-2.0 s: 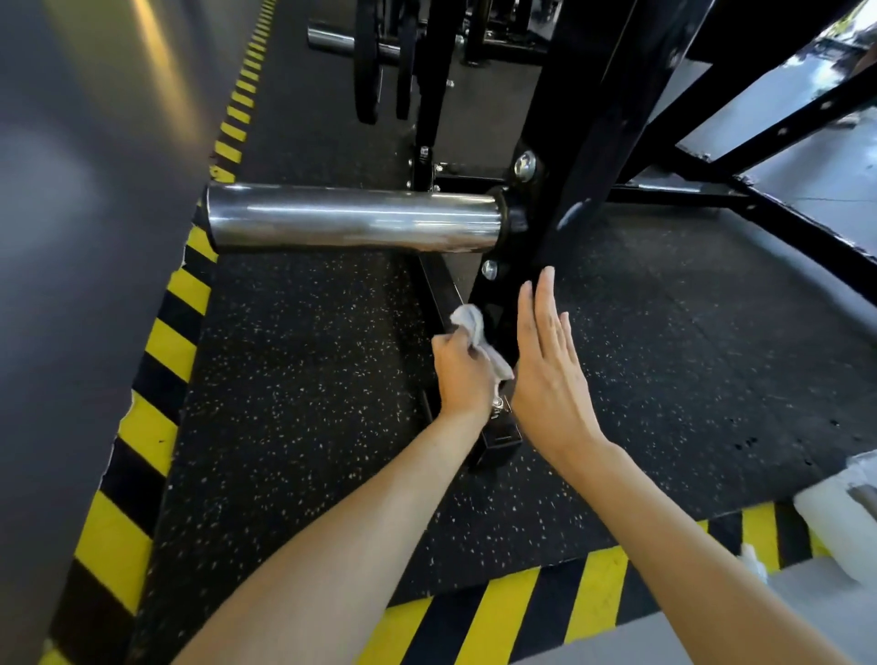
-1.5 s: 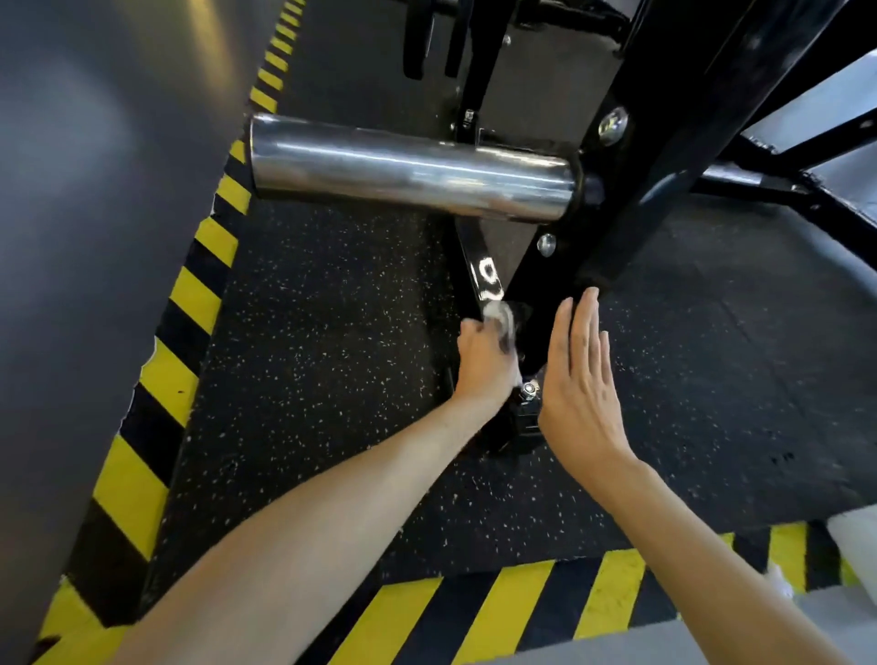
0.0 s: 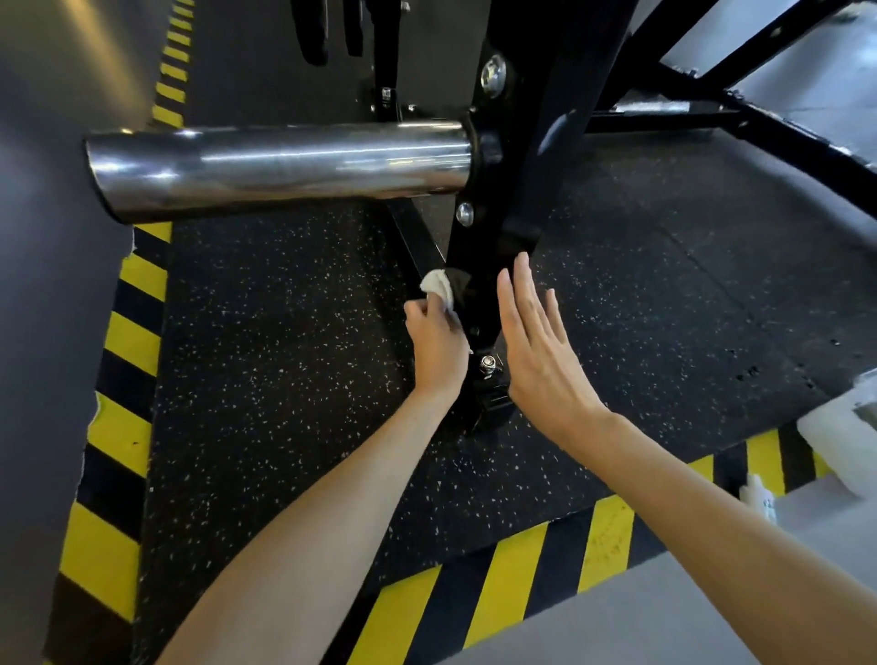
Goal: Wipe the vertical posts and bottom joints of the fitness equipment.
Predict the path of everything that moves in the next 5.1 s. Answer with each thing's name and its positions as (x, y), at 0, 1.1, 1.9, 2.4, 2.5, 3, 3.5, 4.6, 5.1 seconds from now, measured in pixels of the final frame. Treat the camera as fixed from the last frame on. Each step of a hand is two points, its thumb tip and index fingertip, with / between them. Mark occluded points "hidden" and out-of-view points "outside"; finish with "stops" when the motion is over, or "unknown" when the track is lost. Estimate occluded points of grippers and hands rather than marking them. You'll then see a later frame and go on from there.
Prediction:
white and blue cleaning cloth: (438, 288) (491, 314) (562, 89) (558, 45) (518, 194) (563, 87) outside outside outside
left hand: (445, 314)/(451, 308) (450, 310)/(519, 318) (507, 98)/(601, 86) (503, 86)/(598, 70) (471, 190)/(552, 197) (500, 59)/(595, 77) outside outside outside
right hand: (536, 351)/(511, 271) (545, 313)/(516, 257) (549, 292)/(554, 196) (547, 294)/(560, 190) (544, 290)/(550, 198) (552, 215)/(589, 104) (559, 201)/(615, 41) (549, 162)/outside (524, 72)/outside

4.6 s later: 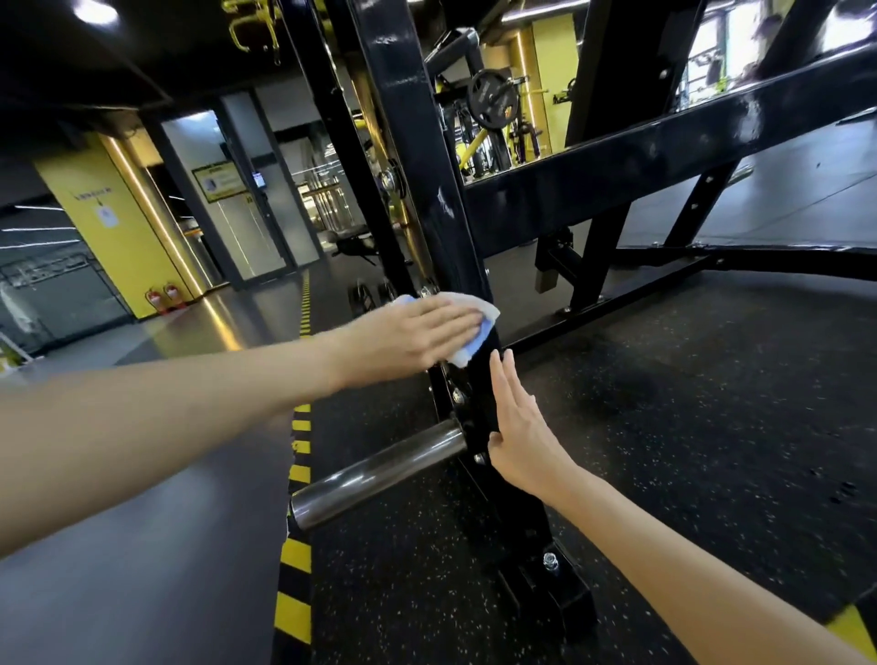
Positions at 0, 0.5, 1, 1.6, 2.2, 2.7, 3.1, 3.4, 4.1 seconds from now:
white and blue cleaning cloth: (463, 324) (447, 226) (433, 206) (476, 339) (470, 421) (478, 383) (429, 327) (407, 125) (493, 363)
left hand: (419, 321)/(475, 311) (407, 240)/(460, 220) (403, 243)/(445, 209) (448, 350)/(470, 363) (439, 413)/(463, 386) (478, 374)/(483, 383) (437, 299)/(422, 290) (399, 140)/(402, 119) (476, 372)/(475, 364)
right hand: (494, 435)/(493, 350) (458, 415)/(484, 350) (448, 410)/(487, 349) (514, 411)/(499, 380) (477, 407)/(474, 397) (488, 366)/(483, 362) (483, 364)/(489, 350) (474, 380)/(495, 326) (513, 416)/(513, 346)

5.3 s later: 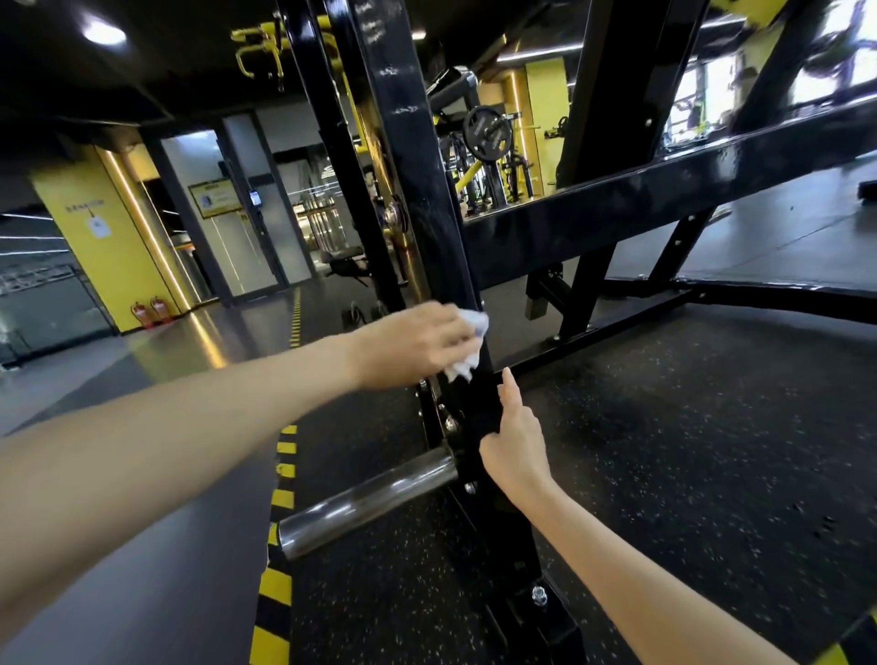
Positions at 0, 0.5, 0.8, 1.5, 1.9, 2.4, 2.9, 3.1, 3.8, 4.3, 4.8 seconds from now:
white and blue cleaning cloth: (466, 340) (462, 270) (448, 220) outside outside outside outside outside (359, 92) (337, 2) (426, 162)
left hand: (444, 341)/(463, 332) (432, 264)/(458, 263) (426, 224)/(448, 230) outside outside/(357, 14) outside outside outside (351, 88)/(348, 102) (367, 1)/outside (416, 151)/(405, 177)
right hand: (495, 443)/(510, 365) (500, 426)/(526, 349) (483, 277)/(490, 190) outside outside outside outside outside outside/(388, 8) outside outside

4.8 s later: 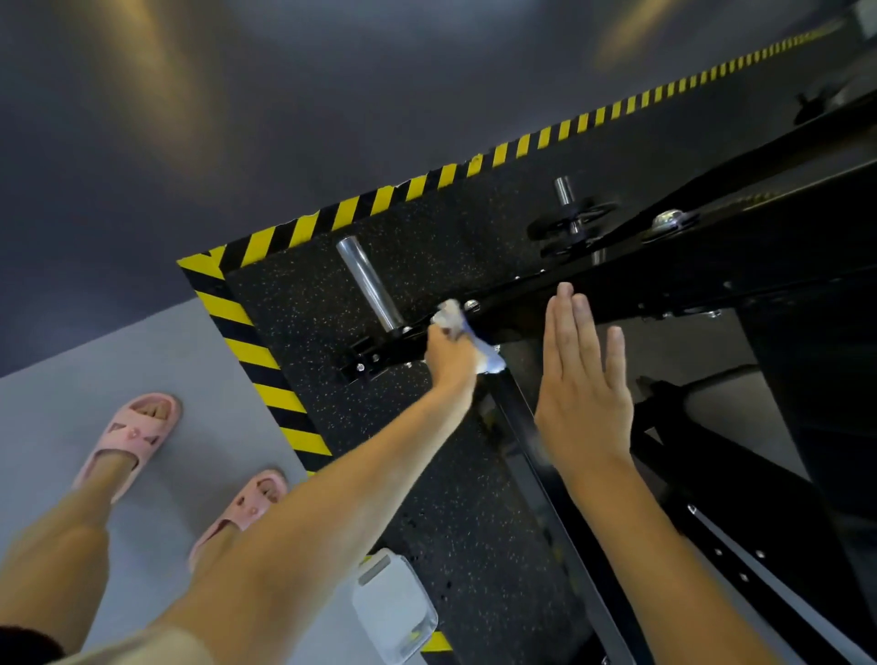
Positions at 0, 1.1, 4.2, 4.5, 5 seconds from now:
white and blue cleaning cloth: (466, 337) (718, 261) hidden hidden hidden
left hand: (470, 331)/(464, 321) (707, 264)/(706, 266) unknown
right hand: (561, 357)/(561, 294) (860, 389)/outside unknown

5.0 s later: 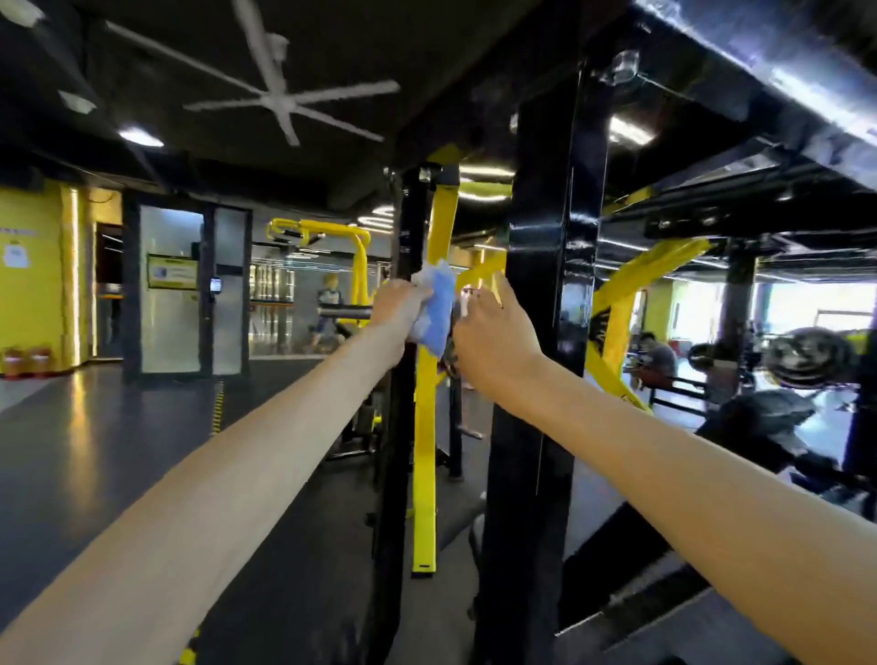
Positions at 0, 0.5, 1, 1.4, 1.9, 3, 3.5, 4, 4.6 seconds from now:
white and blue cleaning cloth: (433, 308) (498, 346) (517, 333) (534, 291) (544, 286) (537, 132) (535, 173) (497, 250) (488, 462)
left hand: (429, 288)/(426, 296) (499, 339)/(494, 344) (524, 323)/(516, 329) (525, 285)/(536, 293) (550, 278)/(538, 287) (537, 164)/(543, 136) (532, 197)/(543, 171) (487, 269)/(514, 249) (492, 462)/(490, 452)
right hand: (458, 347)/(461, 321) (488, 360)/(506, 338) (491, 359)/(500, 324) (520, 388)/(541, 373) (515, 370)/(521, 321) (505, 370)/(511, 314) (499, 372)/(525, 328) (483, 442)/(514, 410) (469, 599)/(502, 549)

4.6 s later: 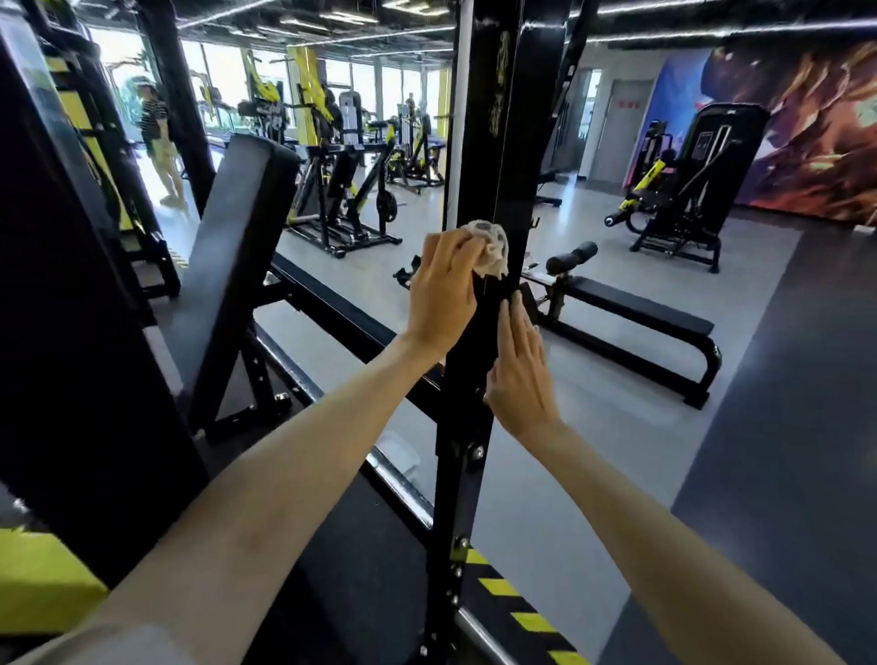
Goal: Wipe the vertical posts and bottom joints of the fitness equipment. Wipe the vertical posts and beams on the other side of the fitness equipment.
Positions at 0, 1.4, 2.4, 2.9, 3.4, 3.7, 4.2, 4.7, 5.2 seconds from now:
white and blue cleaning cloth: (486, 248) (563, 478) (579, 343) (556, 301) (477, 245) (414, 249) (358, 234) (301, 221) (253, 220)
left hand: (465, 254)/(481, 239) (551, 480)/(559, 469) (581, 330)/(586, 335) (550, 289)/(550, 295) (468, 254)/(469, 260) (406, 250)/(405, 252) (351, 226)/(348, 228) (295, 215)/(289, 214) (243, 214)/(245, 219)
right hand: (502, 363)/(507, 302) (608, 465)/(588, 446) (582, 332)/(582, 332) (558, 293)/(555, 295) (479, 245)/(476, 243) (420, 245)/(417, 246) (351, 225)/(347, 232) (296, 214)/(293, 220) (246, 216)/(243, 218)

